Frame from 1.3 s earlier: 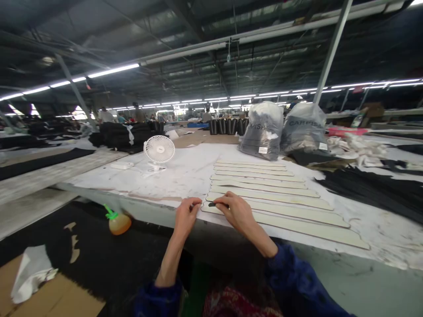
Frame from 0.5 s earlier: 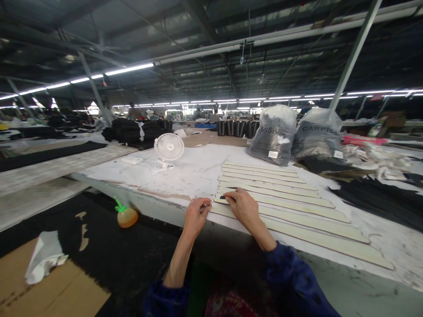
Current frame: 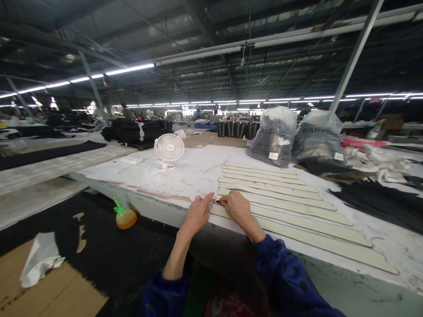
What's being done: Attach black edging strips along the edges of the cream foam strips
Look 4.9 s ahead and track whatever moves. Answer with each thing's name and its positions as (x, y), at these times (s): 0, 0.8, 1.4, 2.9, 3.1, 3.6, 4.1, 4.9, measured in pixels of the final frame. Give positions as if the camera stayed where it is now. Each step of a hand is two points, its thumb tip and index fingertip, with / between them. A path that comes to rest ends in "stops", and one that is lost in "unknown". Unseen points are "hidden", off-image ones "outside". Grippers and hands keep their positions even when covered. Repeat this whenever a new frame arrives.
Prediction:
black edging strip: (219, 202) (224, 198) (229, 194) (213, 212) (213, 212) (218, 213) (236, 218) (235, 218)
left hand: (209, 205)/(214, 193) (206, 204)/(211, 191) (204, 203)/(208, 194) (204, 204)/(209, 204) (202, 208)/(209, 206) (206, 215)/(214, 209) (204, 219)/(220, 213) (189, 207)/(193, 202)
right hand: (223, 199)/(219, 201) (230, 195)/(225, 194) (231, 193)/(228, 193) (216, 211)/(212, 212) (217, 210)/(212, 212) (226, 213)/(222, 206) (248, 218)/(239, 217) (248, 220)/(239, 220)

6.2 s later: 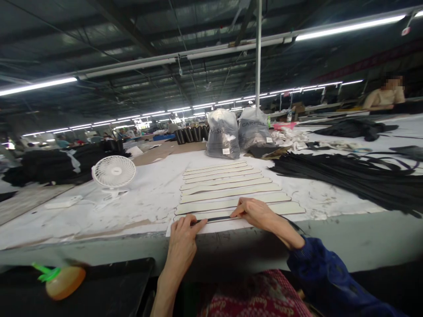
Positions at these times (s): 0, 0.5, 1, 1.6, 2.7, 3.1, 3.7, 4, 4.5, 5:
black edging strip: (226, 218) (227, 218) (227, 219) (228, 219) (247, 216) (257, 216) (238, 220) (240, 219) (235, 219) (234, 219)
left hand: (189, 232)/(207, 220) (204, 220)/(208, 217) (219, 218)/(223, 220) (219, 214)/(225, 211) (228, 218)/(238, 215) (250, 212)/(258, 209) (252, 216)/(268, 212) stops
right hand: (240, 213)/(230, 217) (242, 214)/(232, 218) (243, 214)/(231, 218) (242, 215)/(231, 218) (271, 212)/(261, 214) (270, 212)/(261, 215) (304, 208)/(294, 208) (304, 208)/(300, 207) (305, 210)/(299, 206) (306, 200)/(301, 200)

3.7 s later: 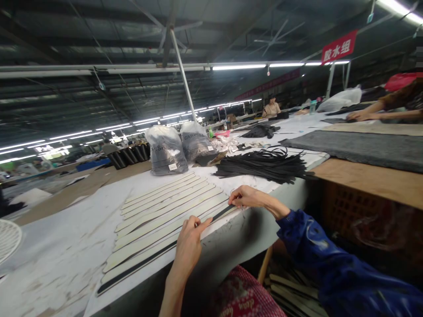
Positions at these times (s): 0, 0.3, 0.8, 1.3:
right hand: (235, 203)/(230, 205) (236, 203)/(234, 202) (237, 205)/(233, 202) (235, 195)/(234, 197)

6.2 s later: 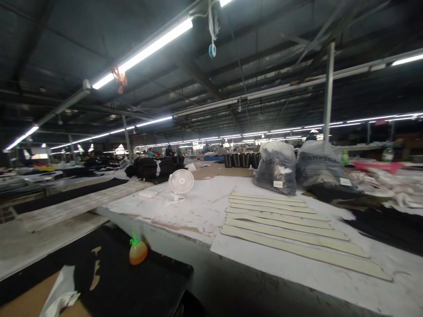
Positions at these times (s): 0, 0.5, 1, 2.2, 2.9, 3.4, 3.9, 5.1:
black edging strip: hidden outside (319, 299) outside outside outside (253, 250) (227, 242)
cream foam strip: (291, 248) (291, 248) (291, 248) (291, 248) (292, 256) (297, 261) (305, 266) (305, 266)

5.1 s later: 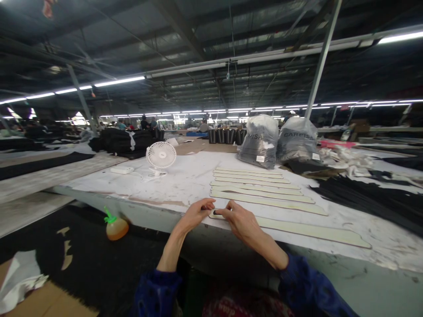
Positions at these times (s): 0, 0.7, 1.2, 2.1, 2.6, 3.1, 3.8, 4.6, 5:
black edging strip: (217, 212) (212, 215) (213, 215) (227, 218) (227, 218) (227, 217) (230, 219) (258, 223) (257, 224)
left hand: (211, 212)/(216, 202) (209, 213)/(216, 202) (211, 214)/(216, 213) (213, 213)/(216, 215) (208, 208)/(209, 207) (211, 215)/(214, 217) (217, 213)/(221, 212) (217, 220)/(235, 218) (219, 219)/(233, 217)
right hand: (227, 215)/(215, 212) (224, 217)/(213, 217) (224, 216)/(212, 216) (237, 216)/(228, 217) (238, 217)/(229, 218) (238, 217)/(229, 218) (240, 217)/(229, 218) (269, 221)/(258, 221) (269, 222)/(258, 222)

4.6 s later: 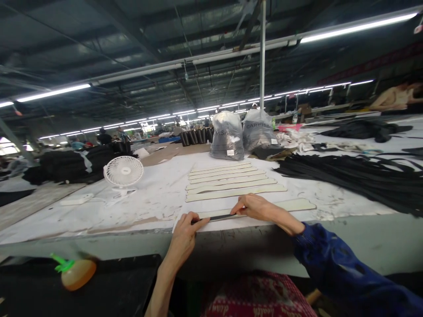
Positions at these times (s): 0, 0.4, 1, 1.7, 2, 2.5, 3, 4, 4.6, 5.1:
black edging strip: (231, 216) (231, 217) (238, 215) (248, 214) (248, 214) (253, 214) (255, 214) (256, 212) (251, 214) (252, 214)
left hand: (193, 225)/(210, 218) (194, 224)/(207, 218) (224, 221)/(235, 212) (221, 223)/(237, 215) (221, 223)/(237, 216) (247, 207)/(255, 205) (255, 211)/(266, 205) (255, 214)/(269, 212) stops
right hand: (240, 211)/(231, 214) (240, 211)/(231, 215) (240, 211)/(231, 215) (271, 209)/(263, 208) (271, 211)/(263, 211) (271, 211)/(263, 212) (305, 201)/(296, 200) (320, 208)/(311, 205) (321, 198)/(316, 197) unknown

